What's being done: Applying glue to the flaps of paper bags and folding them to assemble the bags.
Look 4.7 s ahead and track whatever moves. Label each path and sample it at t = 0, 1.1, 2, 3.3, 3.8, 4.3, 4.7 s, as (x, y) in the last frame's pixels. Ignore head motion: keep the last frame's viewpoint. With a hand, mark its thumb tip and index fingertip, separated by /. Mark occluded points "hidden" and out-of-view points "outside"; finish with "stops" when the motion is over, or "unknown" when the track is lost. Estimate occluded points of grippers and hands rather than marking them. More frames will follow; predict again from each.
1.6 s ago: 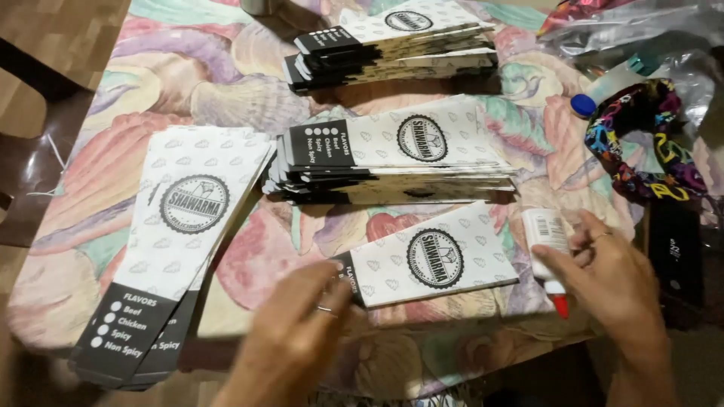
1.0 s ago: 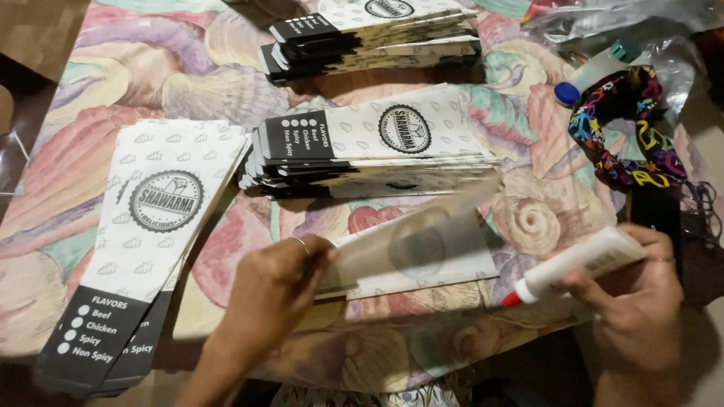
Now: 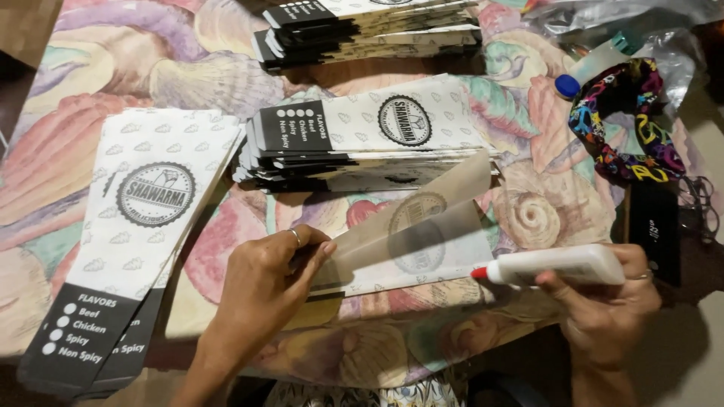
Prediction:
white glue bottle with red tip: (551, 268) (478, 276) (354, 288) (534, 228) stops
black and white shawarma paper bag: (398, 249) (387, 243) (377, 233) (372, 250) stops
left hand: (330, 248)/(324, 247) (327, 240)/(319, 248) (319, 230)/(322, 239) (321, 296)/(328, 274) (317, 283)/(327, 276) (342, 314)/(350, 279) (340, 314)/(353, 280)
right hand: (541, 272)/(589, 259) (469, 285)/(487, 269) (327, 310)/(343, 283) (450, 299)/(443, 284) (445, 300)/(447, 290) (428, 331)/(417, 283) (425, 288)/(426, 266)

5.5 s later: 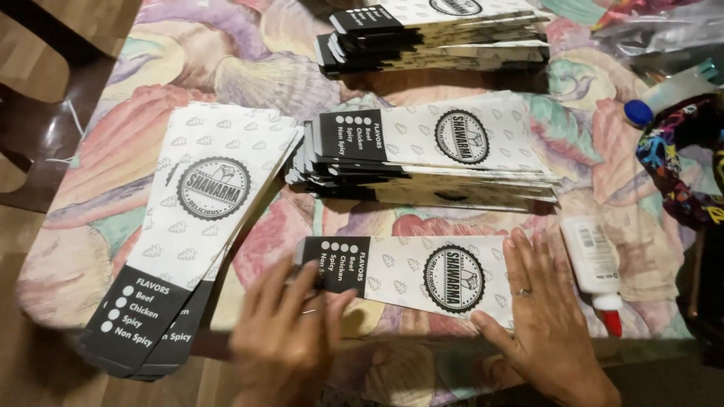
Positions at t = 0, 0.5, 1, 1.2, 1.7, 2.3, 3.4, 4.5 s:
white glue bottle with red tip: (593, 266) (593, 266) (593, 266) (593, 266) (593, 266) (593, 266) (550, 302) (599, 305)
black and white shawarma paper bag: (419, 275) (419, 274) (420, 272) (422, 272) (344, 281) (173, 234) stops
black and white shawarma paper bag: (423, 136) (423, 136) (423, 136) (423, 136) (423, 135) (411, 269) (428, 258) (427, 258)
left hand: (357, 293)/(326, 290) (439, 307)/(388, 238) (406, 342)/(345, 232) (422, 352)/(372, 245) (264, 307)/(241, 296) (263, 282)/(270, 267) (354, 257)/(342, 263) (353, 257)/(345, 257)
right hand: (475, 316)/(509, 238) (476, 318)/(510, 239) (482, 333)/(526, 241) (493, 361)/(537, 245) (466, 197)/(452, 149) (462, 320)/(458, 286) (528, 318)/(563, 291) (589, 309)/(649, 298)

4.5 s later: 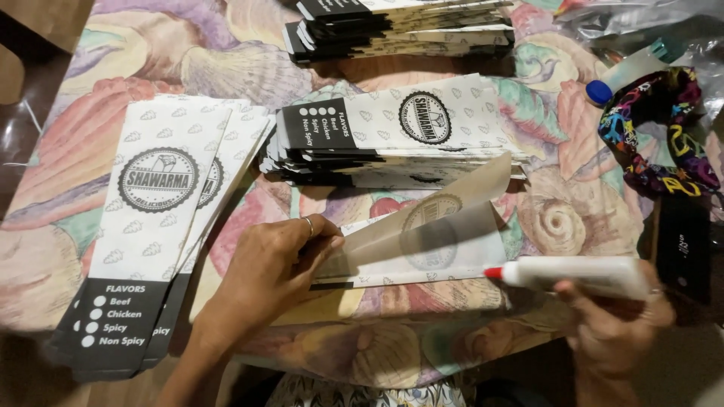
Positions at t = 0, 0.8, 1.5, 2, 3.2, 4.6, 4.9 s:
white glue bottle with red tip: (571, 276) (361, 279) (564, 249) (559, 237) stops
black and white shawarma paper bag: (407, 240) (406, 222) (397, 246) (398, 241) (395, 243) stops
left hand: (335, 242)/(327, 242) (330, 226)/(329, 233) (350, 276)/(349, 276) (356, 287)/(356, 277) (376, 312)/(373, 279) (412, 268)/(362, 212) (357, 276)/(307, 222)
right hand: (562, 280)/(616, 266) (340, 300)/(368, 267) (564, 234)/(580, 214) (478, 285)/(469, 267) (443, 344)/(456, 271) (438, 276)/(449, 199) (435, 276)/(455, 195)

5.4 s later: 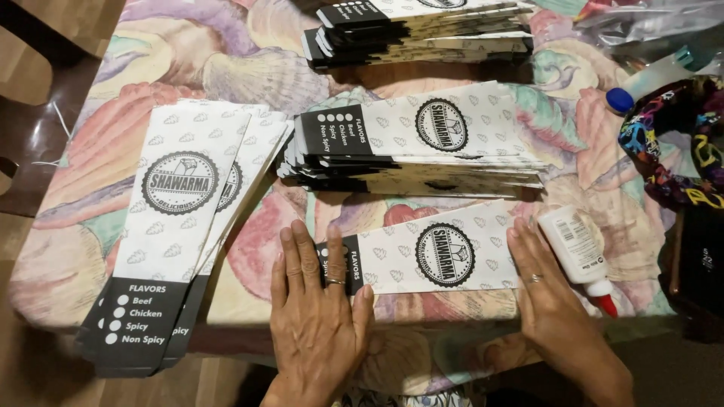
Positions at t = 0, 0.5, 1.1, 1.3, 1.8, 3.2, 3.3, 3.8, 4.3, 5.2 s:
white glue bottle with red tip: (577, 252) (577, 252) (577, 252) (577, 252) (580, 258) (610, 296) (620, 299) (490, 283) (393, 275) (573, 239)
black and white shawarma paper bag: (412, 256) (410, 278) (178, 221) (186, 234) stops
black and white shawarma paper bag: (405, 127) (414, 125) (422, 215) (411, 252) (417, 251) (425, 242) (426, 242) (426, 235) (429, 231) (417, 248)
left hand: (369, 285)/(333, 227) (402, 316)/(423, 283) (146, 231)/(100, 205) (206, 232)/(199, 223) (373, 285)/(379, 267) (357, 233)/(350, 237) (358, 231)/(356, 231) (358, 225)/(357, 236) (358, 226)/(355, 232) (372, 275)/(367, 275)
right hand: (526, 293)/(511, 226) (472, 189)/(466, 147) (459, 274)/(468, 256) (473, 294)/(458, 284) (565, 263)/(599, 228) (611, 296)/(662, 291) (621, 298)/(671, 298) (483, 300)/(524, 272) (380, 292)/(411, 264) (588, 226)/(599, 206)

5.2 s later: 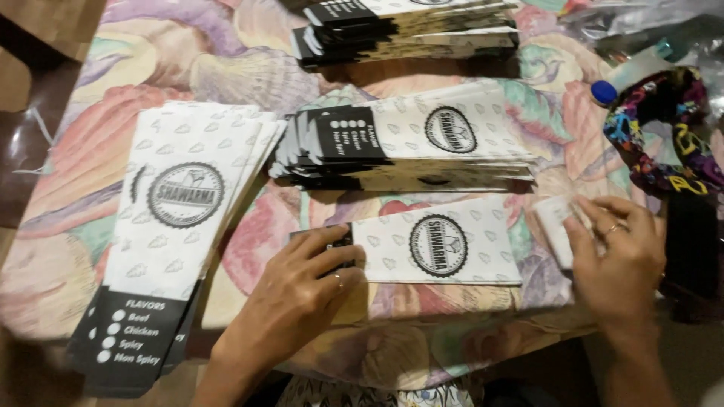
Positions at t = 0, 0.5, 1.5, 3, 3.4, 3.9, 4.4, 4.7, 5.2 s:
white glue bottle with red tip: (559, 232) (573, 242) stops
black and white shawarma paper bag: (405, 248) (405, 244) (403, 245) (404, 249) (403, 247) (412, 260) (197, 212) (173, 240) (173, 240)
black and white shawarma paper bag: (416, 130) (416, 130) (416, 130) (416, 130) (416, 130) (416, 130) (416, 141) (414, 246) (410, 257)
left hand: (361, 277)/(356, 278) (359, 274)/(362, 274) (366, 301)/(374, 278) (354, 272)/(302, 213) (357, 270)/(301, 208) (392, 307)/(429, 266) (149, 234)/(108, 200) (180, 244)/(167, 236) (375, 297)/(383, 284)
right hand: (573, 218)/(583, 198) (486, 291)/(483, 278) (481, 308)/(476, 277) (446, 284)/(470, 201) (445, 360)/(473, 254) (509, 222)/(509, 184) (459, 176)/(440, 165) (444, 278)/(435, 259) (507, 305)/(491, 282)

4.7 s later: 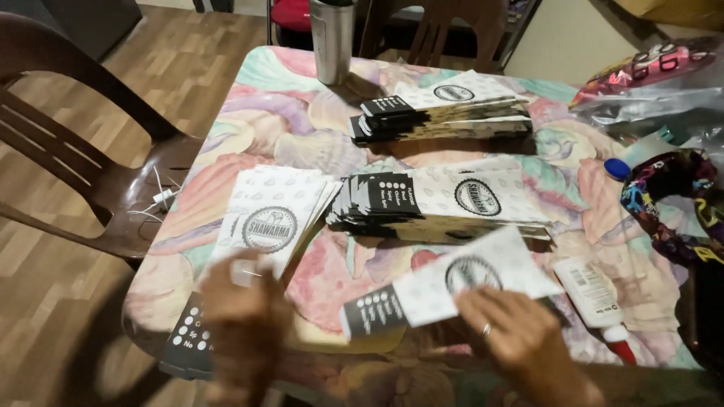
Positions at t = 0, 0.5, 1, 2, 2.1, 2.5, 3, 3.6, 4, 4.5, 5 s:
white glue bottle with red tip: (590, 302) (590, 302) (597, 307) (584, 322) (599, 321) (593, 327) (580, 325) (437, 316) (511, 288) (586, 286) (585, 288)
black and white shawarma paper bag: (441, 288) (438, 299) (441, 292) (451, 291) (451, 292) (450, 288) (451, 287) (447, 274) (445, 275) (440, 288) (437, 287)
left hand: (266, 263)/(258, 256) (406, 331)/(413, 319) (399, 338)/(403, 323) (395, 291)/(391, 289) (396, 288)/(388, 287) (394, 279)/(383, 289) (392, 271)/(385, 284) (392, 266)/(388, 277) (396, 280)/(386, 290) (400, 327)/(411, 316) (405, 320)/(407, 310)
right hand: (469, 320)/(459, 300) (530, 353)/(513, 328) (586, 314)/(615, 293) (569, 334)/(600, 323) (590, 333)/(628, 320) (583, 335)/(623, 328) (576, 332)/(624, 315) (433, 333)/(475, 324) (519, 300)/(534, 272) (602, 285)/(613, 264) (506, 328)/(501, 320)

